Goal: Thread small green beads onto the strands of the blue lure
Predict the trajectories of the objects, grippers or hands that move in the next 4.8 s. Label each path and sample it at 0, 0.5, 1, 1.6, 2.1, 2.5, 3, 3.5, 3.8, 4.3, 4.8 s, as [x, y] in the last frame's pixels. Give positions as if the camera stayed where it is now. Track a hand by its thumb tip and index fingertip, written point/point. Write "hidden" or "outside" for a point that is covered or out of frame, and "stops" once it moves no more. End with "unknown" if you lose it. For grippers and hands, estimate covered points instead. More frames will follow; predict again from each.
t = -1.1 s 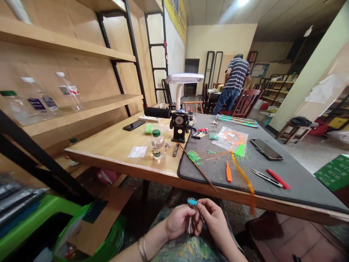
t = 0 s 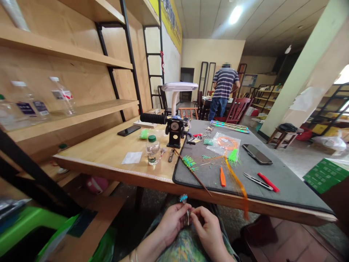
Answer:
left hand: [190, 204]/[190, 207] [191, 205]/[191, 209] [192, 206]/[192, 212] [189, 203]/[191, 207] [190, 203]/[194, 202] [192, 204]/[195, 200] [191, 204]/[195, 205] [193, 206]/[195, 207] [194, 207]/[196, 207] [194, 209]/[196, 206] [193, 208]/[193, 209]
right hand: [193, 213]/[192, 219] [195, 209]/[194, 212] [193, 210]/[193, 217] [190, 215]/[192, 222] [191, 208]/[186, 211] [189, 209]/[186, 219] [190, 209]/[187, 220] [189, 212]/[187, 218] [190, 212]/[190, 218] [193, 208]/[192, 214] [191, 209]/[190, 219]

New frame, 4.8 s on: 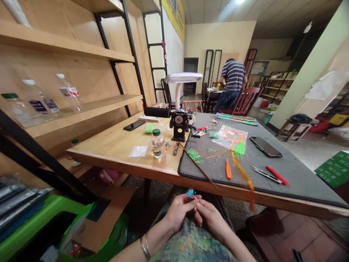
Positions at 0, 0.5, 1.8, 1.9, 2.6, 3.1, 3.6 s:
blue beaded lure with strands: [190, 194] [192, 192] [220, 158] [228, 162] [234, 147] [229, 142] [223, 143]
left hand: [199, 200]/[199, 201] [199, 198]/[201, 196] [229, 170]/[229, 169] [233, 172]/[233, 171] [232, 155]/[232, 154] [240, 150]/[230, 150] [235, 147]/[225, 150]
right hand: [196, 201]/[195, 210] [197, 201]/[196, 210] [251, 184]/[249, 191] [253, 181]/[251, 189] [253, 170]/[250, 176] [258, 171]/[256, 176] [274, 172]/[273, 173]

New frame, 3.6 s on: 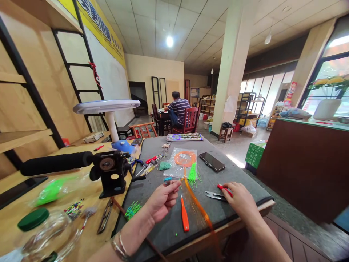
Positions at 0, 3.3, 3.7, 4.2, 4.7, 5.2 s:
red stick lighter: [225, 190] hidden [176, 190] stops
left hand: [181, 183]/[174, 187] [177, 177]/[173, 181] stops

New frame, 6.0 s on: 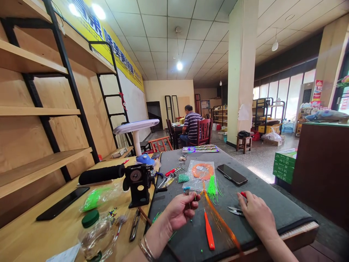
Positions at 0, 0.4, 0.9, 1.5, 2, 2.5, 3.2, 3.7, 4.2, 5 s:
blue beaded lure with strands: [187, 188] [188, 191] [190, 194] [193, 196] [193, 197] [194, 198] [192, 197] [191, 198] [206, 218] [199, 206]
red stick lighter: [245, 196] [242, 201] [249, 203] stops
orange thread bundle: [224, 223] [224, 223] hidden hidden hidden hidden hidden hidden [213, 208] [211, 206]
left hand: [195, 194]/[197, 197] [197, 196]/[198, 199] [203, 200]/[201, 202] [205, 205]/[201, 207] [207, 206]/[203, 208] [207, 207]/[203, 210] [207, 204]/[203, 206] [207, 206]/[202, 211] [210, 223]/[210, 229] [201, 211]/[203, 215]
right hand: [239, 195]/[242, 199] [231, 195]/[231, 197] [202, 195]/[200, 199] [202, 196]/[202, 203] [203, 194]/[204, 202] [204, 193]/[205, 201] [206, 194]/[209, 202] [208, 199]/[207, 205] [223, 228]/[214, 226] [216, 224]/[208, 224]

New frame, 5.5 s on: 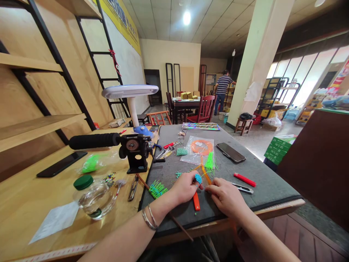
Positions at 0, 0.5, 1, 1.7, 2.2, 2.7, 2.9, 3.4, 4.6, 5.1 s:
blue beaded lure with strands: [198, 179] [204, 187] [202, 188] [204, 196] [205, 195] [206, 187] [197, 172] [181, 162] [188, 166] [190, 168]
orange thread bundle: [208, 179] [208, 180] [209, 183] [212, 189] [214, 195] [212, 194] [216, 195] stops
left hand: [200, 182]/[202, 187] [199, 187]/[203, 188] [197, 188]/[202, 191] [199, 198]/[206, 201] [199, 197]/[205, 202] [210, 195]/[208, 200] [211, 181]/[204, 185] [197, 164]/[190, 167] [203, 168]/[197, 172] [205, 170]/[199, 175]
right hand: [212, 192]/[206, 192] [213, 192]/[208, 192] [216, 199]/[209, 201] [218, 209]/[211, 209] [215, 212]/[216, 218] [214, 197]/[214, 201] [221, 188]/[223, 191] [212, 172]/[212, 174] [203, 164]/[206, 163] [211, 158]/[215, 157]

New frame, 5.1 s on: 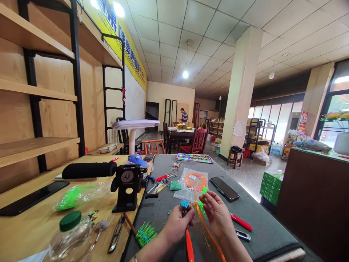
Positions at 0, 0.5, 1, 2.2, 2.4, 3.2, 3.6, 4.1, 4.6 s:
blue beaded lure with strands: [184, 205] [186, 207] [188, 209] [178, 197] stops
left hand: [199, 208]/[193, 214] [201, 212]/[194, 217] [201, 213]/[195, 218] [193, 202]/[190, 208] stops
right hand: [204, 194]/[208, 193] [208, 192]/[213, 191] [209, 196]/[213, 192] [192, 208]/[194, 214] [191, 212]/[191, 219] [187, 211]/[190, 220] stops

